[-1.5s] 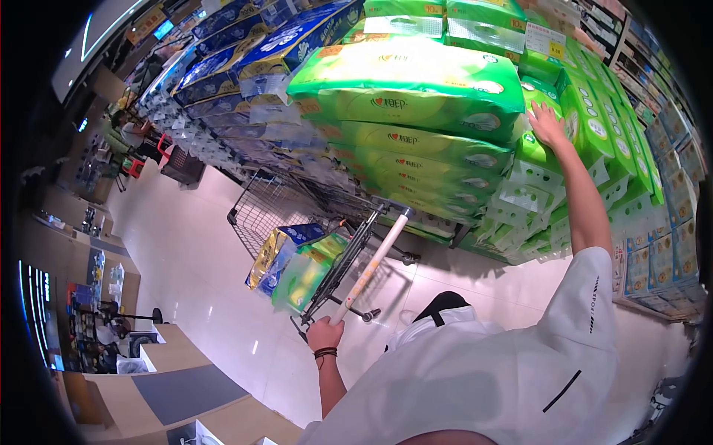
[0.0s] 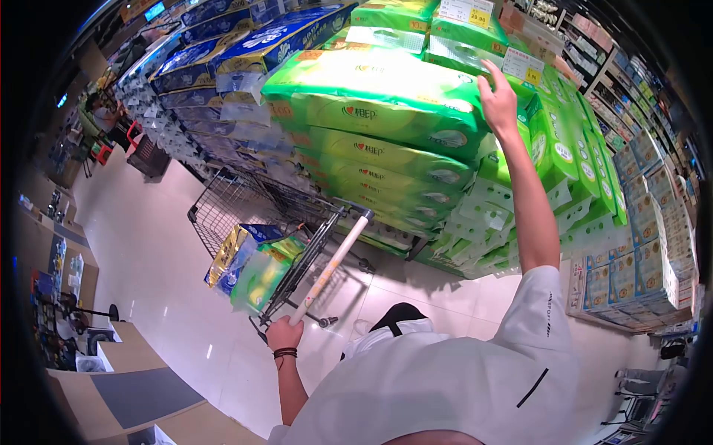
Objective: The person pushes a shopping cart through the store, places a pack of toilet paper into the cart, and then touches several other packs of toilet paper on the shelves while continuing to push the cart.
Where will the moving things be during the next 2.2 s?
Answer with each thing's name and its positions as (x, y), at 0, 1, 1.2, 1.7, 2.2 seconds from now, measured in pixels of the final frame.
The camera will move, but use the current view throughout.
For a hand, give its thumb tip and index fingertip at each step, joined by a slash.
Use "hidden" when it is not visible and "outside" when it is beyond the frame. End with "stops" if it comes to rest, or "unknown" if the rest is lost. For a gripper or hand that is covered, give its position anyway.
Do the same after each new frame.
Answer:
metal shopping cart: (276, 250) (277, 241) (277, 237) (272, 228) (273, 224)
left hand: (301, 323)/(291, 325) (299, 315)/(289, 317) (298, 312)/(288, 313) (300, 304)/(291, 306) (303, 303)/(294, 307)
right hand: (478, 82)/(483, 66) (395, 124)/(405, 79) (397, 120)/(403, 80) (398, 112)/(406, 83) (407, 118)/(409, 91)

